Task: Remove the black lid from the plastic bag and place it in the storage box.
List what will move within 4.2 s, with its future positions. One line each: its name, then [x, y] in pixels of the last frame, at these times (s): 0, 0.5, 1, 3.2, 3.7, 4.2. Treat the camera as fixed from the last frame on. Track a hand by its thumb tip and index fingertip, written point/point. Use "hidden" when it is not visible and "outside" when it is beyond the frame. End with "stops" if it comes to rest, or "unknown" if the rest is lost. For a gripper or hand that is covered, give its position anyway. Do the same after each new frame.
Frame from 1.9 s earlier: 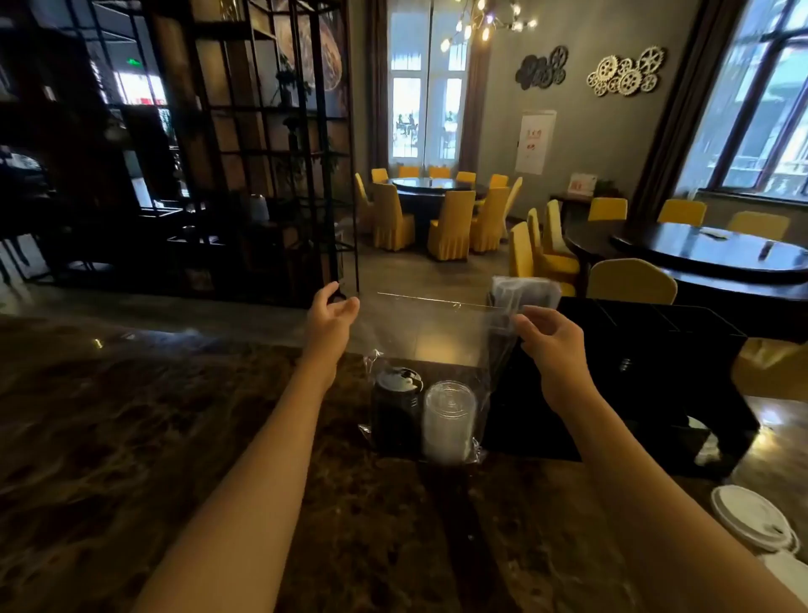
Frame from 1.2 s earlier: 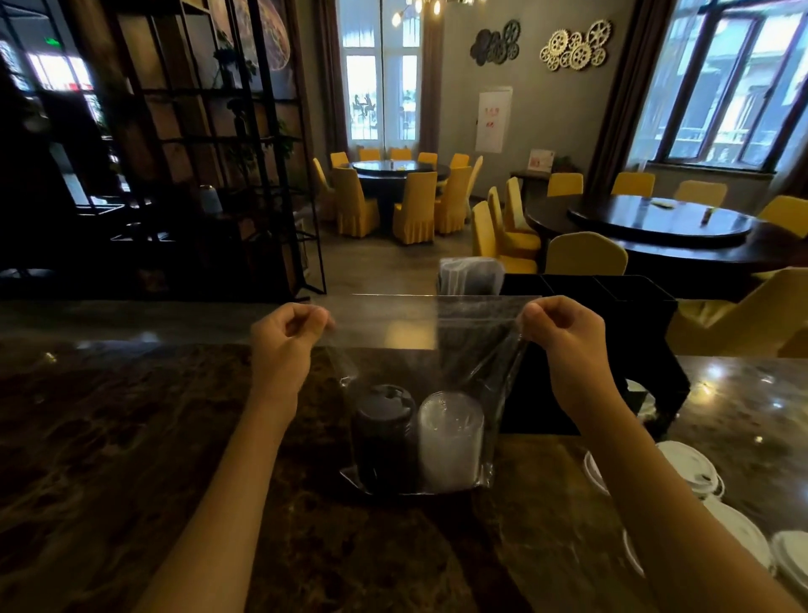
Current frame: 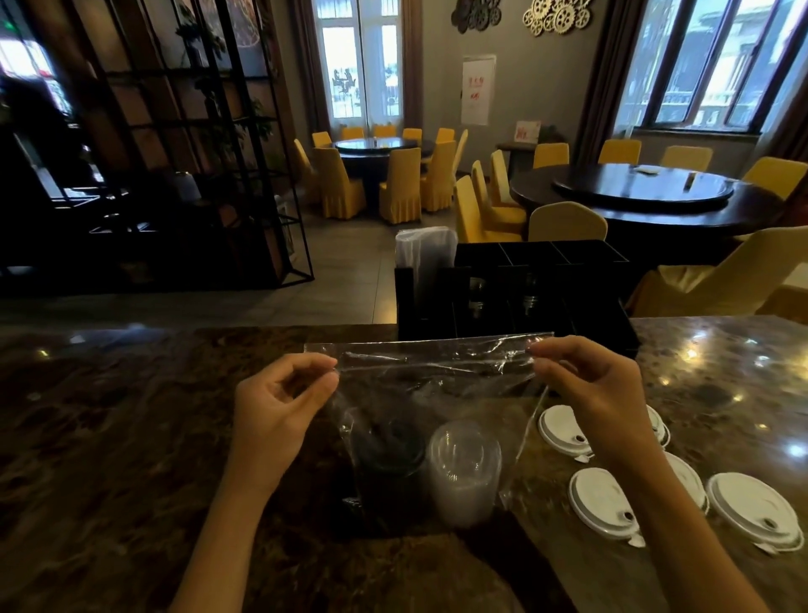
clear plastic bag: [432, 430] [434, 426] [436, 410] [478, 404] [428, 399] [355, 387]
stack of black lids: [390, 468] [393, 470] [389, 472] [388, 468] [339, 450] [299, 436]
transparent plastic cup stack: [463, 473] [466, 471] [461, 475] [459, 476] [459, 476] [352, 463]
left hand: [336, 379]/[335, 362] [333, 351]/[340, 355] [320, 307]/[330, 308] [345, 489]/[358, 478] [298, 502]/[307, 493] [236, 512]/[251, 502]
right hand: [536, 365]/[530, 346] [551, 325]/[539, 329] [562, 287]/[554, 280] [392, 451]/[382, 452] unknown

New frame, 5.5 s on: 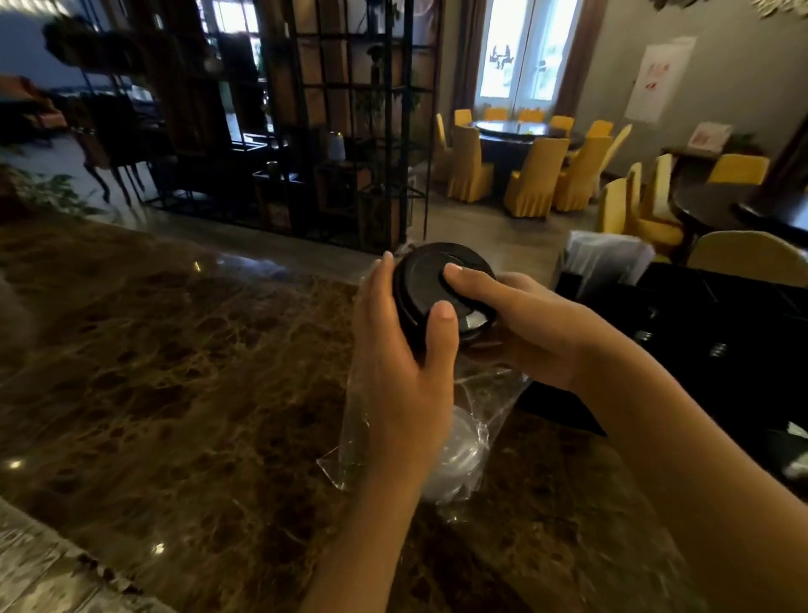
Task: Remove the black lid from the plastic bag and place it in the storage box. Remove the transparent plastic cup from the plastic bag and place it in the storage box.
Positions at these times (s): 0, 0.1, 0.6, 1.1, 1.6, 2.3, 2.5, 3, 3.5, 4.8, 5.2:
clear plastic bag: [461, 411] [461, 411] [461, 411] [461, 411] [461, 411] [461, 411] [461, 411] [461, 411] [479, 401] [448, 430] [442, 432]
stack of black lids: [442, 297] [463, 284] [680, 253] [644, 319] [616, 333] [584, 354] [584, 348] stops
transparent plastic cup stack: [454, 455] [454, 455] [454, 455] [454, 455] [454, 455] [454, 455] [454, 455] [454, 455] [451, 453] [478, 442] [566, 439]
left hand: [441, 303]/[390, 249] [462, 288]/[407, 229] [661, 243]/[643, 194] [642, 291]/[634, 279] [614, 311]/[603, 299] [579, 341]/[560, 320] [589, 361]/[573, 341] [423, 529]/[432, 524] [411, 485]/[417, 475] [346, 394]/[354, 425] [441, 354]/[436, 340]
right hand: [442, 276]/[431, 301] [471, 251]/[443, 283] [688, 345]/[668, 306] [609, 391]/[607, 368] [575, 384]/[584, 377] [592, 414]/[584, 398] [681, 338]/[675, 307] [415, 348]/[403, 350] [470, 402]/[462, 400] [503, 430]/[472, 414] [587, 435]/[562, 414]

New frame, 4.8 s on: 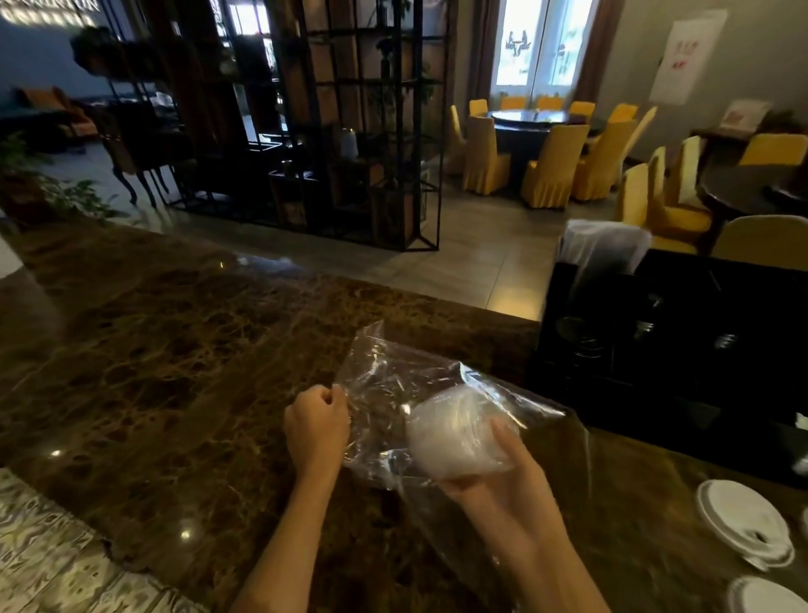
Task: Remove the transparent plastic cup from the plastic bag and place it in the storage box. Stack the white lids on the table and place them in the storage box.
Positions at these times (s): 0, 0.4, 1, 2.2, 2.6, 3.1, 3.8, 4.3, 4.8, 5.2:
clear plastic bag: [442, 423] [436, 426] [395, 414] stops
transparent plastic cup stack: [457, 434] [543, 432] [696, 376] [645, 372] stops
white cup lid: [745, 521] [745, 521] [745, 521] [745, 521] [758, 524] [767, 533] outside outside outside outside
white cup lid: [766, 598] [766, 598] [766, 598] [766, 598] [766, 598] [766, 598] [766, 598] [766, 598] outside outside
left hand: [335, 387]/[341, 417] [421, 346]/[418, 333] [711, 351]/[700, 312] [652, 371]/[653, 367] [757, 540]/[757, 473] [767, 573]/[771, 487] outside outside outside outside
right hand: [479, 421]/[455, 406] [562, 427]/[545, 407] [795, 459]/[713, 418] [668, 473]/[656, 446] outside outside outside outside outside outside

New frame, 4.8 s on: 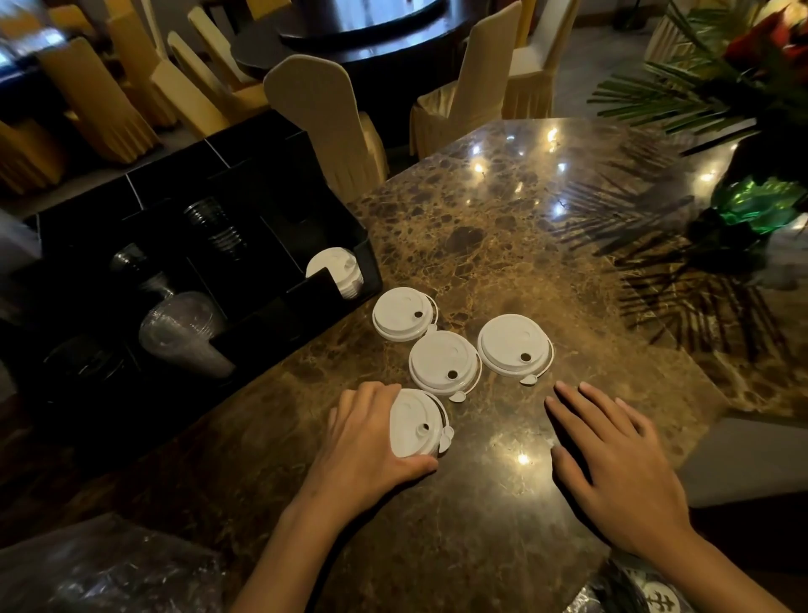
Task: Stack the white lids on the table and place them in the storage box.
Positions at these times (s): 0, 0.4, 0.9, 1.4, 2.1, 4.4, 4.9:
white cup lid: [413, 422] [409, 388] [449, 360] [520, 339] [416, 296] [298, 260] [320, 227]
white cup lid: [415, 427] [412, 395] [449, 368] [521, 345] [416, 303] [310, 271] [327, 236]
white cup lid: [443, 361] [443, 361] [451, 374] [522, 350] [417, 307] [314, 276] [331, 240]
white cup lid: [514, 345] [514, 345] [514, 345] [524, 356] [417, 312] [322, 284] [337, 245]
white cup lid: [404, 313] [404, 313] [404, 313] [404, 313] [418, 316] [323, 287] [339, 246]
left hand: [438, 464]/[405, 384] [424, 431]/[411, 346] [440, 393]/[471, 330] [511, 367]/[538, 305] [427, 327]/[415, 265] [329, 281]/[271, 243] [334, 251]/[331, 233]

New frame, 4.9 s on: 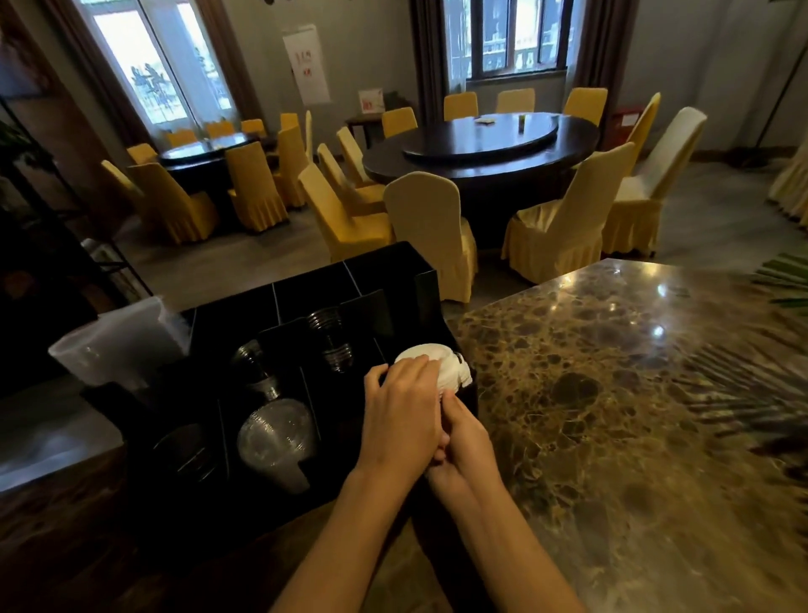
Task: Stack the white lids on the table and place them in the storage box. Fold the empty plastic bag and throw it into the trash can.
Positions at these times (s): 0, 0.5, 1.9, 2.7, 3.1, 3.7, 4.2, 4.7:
white cup lid: [433, 368] [430, 384] hidden hidden hidden hidden hidden hidden
white cup lid: [436, 372] [432, 388] hidden hidden hidden hidden hidden hidden
white cup lid: [438, 375] [435, 391] hidden hidden hidden hidden hidden hidden
left hand: [441, 393]/[440, 370] [436, 409]/[437, 406] outside outside outside outside outside outside

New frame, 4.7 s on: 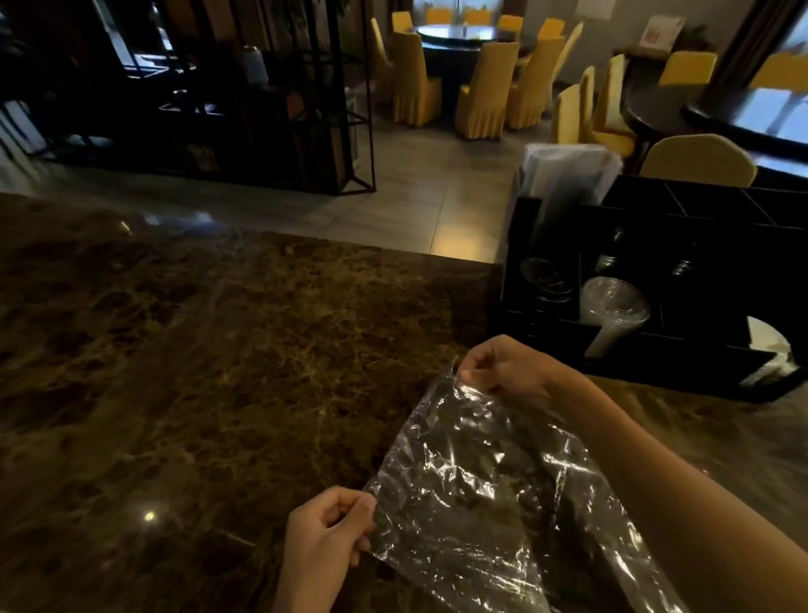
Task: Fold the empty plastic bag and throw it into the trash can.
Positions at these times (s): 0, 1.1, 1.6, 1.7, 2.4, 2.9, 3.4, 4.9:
clear plastic bag: [505, 506] [491, 530] [504, 507] [512, 511] [535, 520] [535, 520] [535, 520] [542, 534]
left hand: [369, 500]/[375, 512] [409, 357]/[416, 370] [383, 362]/[386, 363] [391, 363]/[390, 358] [425, 465]/[412, 420] [446, 482]/[433, 435] [448, 473]/[426, 423] [496, 536]/[486, 479]
right hand: [463, 378]/[464, 385] [425, 374]/[427, 381] [581, 401]/[582, 408] [626, 407]/[621, 412] [454, 471]/[464, 428] [430, 416]/[430, 379] [578, 427]/[599, 398] [681, 511]/[693, 534]

